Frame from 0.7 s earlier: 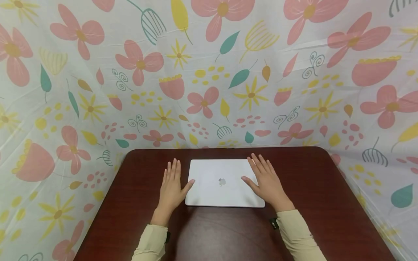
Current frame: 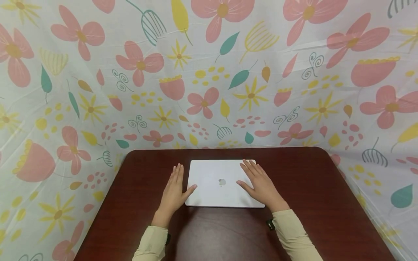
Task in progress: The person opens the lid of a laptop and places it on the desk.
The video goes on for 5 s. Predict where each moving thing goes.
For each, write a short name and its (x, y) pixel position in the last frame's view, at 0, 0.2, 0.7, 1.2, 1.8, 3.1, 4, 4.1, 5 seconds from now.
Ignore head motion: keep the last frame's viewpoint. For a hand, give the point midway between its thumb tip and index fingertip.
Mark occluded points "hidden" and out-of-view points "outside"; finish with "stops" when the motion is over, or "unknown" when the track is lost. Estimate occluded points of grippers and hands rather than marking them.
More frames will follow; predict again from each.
left hand: (195, 175) (196, 178) (199, 184) (199, 190) (199, 195) unknown
right hand: (246, 173) (245, 176) (242, 181) (241, 187) (240, 194) (239, 200) (236, 200) stops

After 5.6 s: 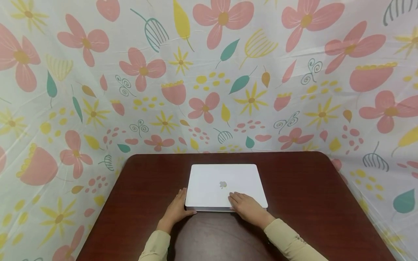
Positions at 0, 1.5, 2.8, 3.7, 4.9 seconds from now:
silver laptop: (225, 187) (225, 185) (225, 175) (225, 170) (225, 170)
right hand: (236, 202) (236, 184) (234, 143) (237, 132) (234, 127)

